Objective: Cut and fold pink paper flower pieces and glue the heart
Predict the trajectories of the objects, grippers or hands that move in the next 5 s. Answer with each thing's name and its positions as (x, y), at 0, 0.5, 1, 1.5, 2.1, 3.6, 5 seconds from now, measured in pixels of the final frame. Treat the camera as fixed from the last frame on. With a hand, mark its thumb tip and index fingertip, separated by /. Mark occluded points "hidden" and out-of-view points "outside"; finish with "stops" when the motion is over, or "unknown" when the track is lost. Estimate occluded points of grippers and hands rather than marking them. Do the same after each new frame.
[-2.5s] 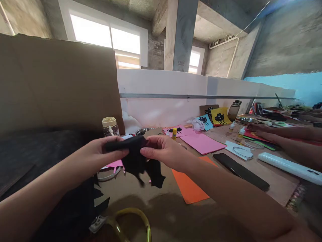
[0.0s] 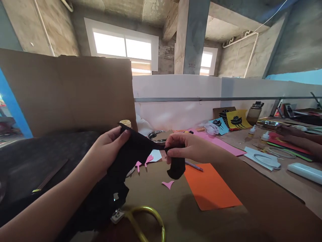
black fabric scrap: (137, 149) (135, 148) (138, 158) (149, 197) (169, 193) (167, 192) (120, 191)
left hand: (134, 129)/(134, 134) (132, 129)/(130, 133) (132, 151)/(133, 151) (131, 193)/(150, 184) (159, 198)/(161, 204) (156, 187)/(156, 200) (141, 157)/(132, 174)
right hand: (165, 154)/(167, 153) (167, 152)/(165, 155) (167, 152)/(172, 158) (169, 190)/(168, 194) (173, 185)/(174, 195) (179, 185)/(174, 187) (175, 196)/(174, 200)

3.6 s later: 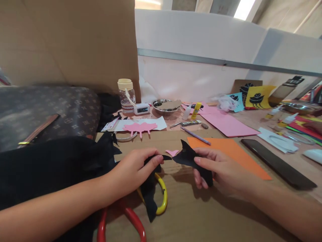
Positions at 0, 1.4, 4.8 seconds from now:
black fabric scrap: (174, 161) (117, 160) (126, 180)
scissors with red and yellow handles: (132, 205) (132, 205) (202, 210)
left hand: (163, 156)/(160, 167) (149, 118)/(135, 140) (150, 153)/(144, 159)
right hand: (191, 158)/(181, 157) (187, 169)/(184, 172) (222, 239)/(183, 223)

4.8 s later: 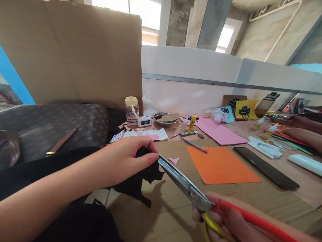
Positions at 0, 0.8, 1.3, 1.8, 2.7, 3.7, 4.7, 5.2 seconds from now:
black fabric scrap: (143, 176) (146, 174) (142, 163) (142, 163) (130, 149) (156, 159) (159, 147) (172, 160)
scissors with red and yellow handles: (201, 202) (200, 200) (186, 216) (181, 216) stops
left hand: (160, 155)/(155, 161) (165, 155)/(156, 162) (153, 129)/(148, 136) (153, 132)/(150, 137) (144, 117)/(144, 121) (161, 137)/(160, 139) (162, 151)/(169, 145) (162, 167)/(173, 141)
right hand: (214, 211)/(188, 215) (215, 196)/(190, 227) (205, 239)/(182, 218) (197, 216)/(185, 215) (125, 185)/(117, 183) (164, 155)/(167, 167) (180, 135)/(167, 143) (175, 150)/(171, 131)

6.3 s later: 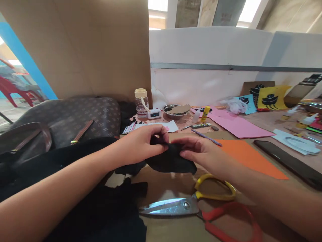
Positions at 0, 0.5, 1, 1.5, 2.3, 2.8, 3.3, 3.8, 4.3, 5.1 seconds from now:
black fabric scrap: (170, 160) (168, 169) (140, 161) (150, 132) (178, 145) (179, 153) (182, 145) (188, 157) (188, 159) (188, 150)
left hand: (165, 145)/(166, 145) (123, 146)/(126, 151) (125, 114)/(132, 116) (158, 118)/(161, 128) (173, 143)/(176, 134) (171, 148)/(180, 128) (182, 153)/(181, 144) (187, 151)/(185, 150) (185, 156)/(185, 152) (177, 143)/(181, 135)
right hand: (179, 154)/(172, 145) (170, 159)/(168, 156) (141, 150)/(140, 148) (170, 139)/(171, 124) (191, 153)/(185, 147) (191, 147)/(179, 139) (191, 140)/(186, 148) (190, 148)/(188, 151) (198, 151)/(186, 151) (194, 145)/(195, 148)

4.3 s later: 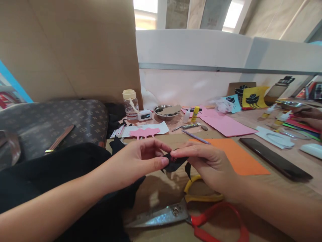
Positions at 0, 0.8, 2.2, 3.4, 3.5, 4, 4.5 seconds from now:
black fabric scrap: (175, 163) (175, 153) (221, 176) (188, 167) (188, 167) (192, 169) (185, 168)
left hand: (172, 161)/(172, 156) (162, 148)/(167, 139) (183, 153)/(184, 156) (168, 162)/(175, 155) (168, 158)/(174, 152) (165, 162)/(171, 161) (167, 160)/(165, 168)
right hand: (185, 154)/(171, 156) (180, 148)/(182, 151) (193, 154)/(197, 156) (182, 157)/(181, 161) (184, 158)/(182, 162) (186, 160)/(182, 162) (186, 162)/(185, 168)

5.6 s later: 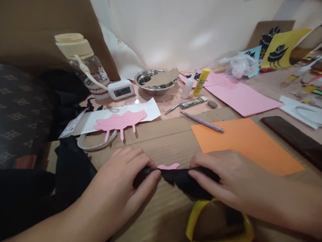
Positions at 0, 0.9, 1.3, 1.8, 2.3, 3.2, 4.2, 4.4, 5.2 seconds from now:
black fabric scrap: (184, 182) (177, 173) (178, 171) (188, 181) (190, 182) (191, 188) (182, 174) (184, 177) (189, 167)
left hand: (156, 170)/(154, 176) (154, 164)/(154, 159) (153, 165)/(156, 152) (163, 179)/(172, 173) (159, 178)/(172, 176) (156, 175)/(162, 176) (140, 160)/(148, 151) (148, 174)/(157, 162) (160, 169)/(155, 158)
right hand: (192, 170)/(195, 177) (190, 162)/(195, 174) (194, 179)/(180, 177) (202, 162)/(189, 153) (198, 154)/(195, 148) (201, 222)/(191, 183) (186, 170)/(183, 174) (188, 170)/(184, 172) (187, 157)/(185, 157)

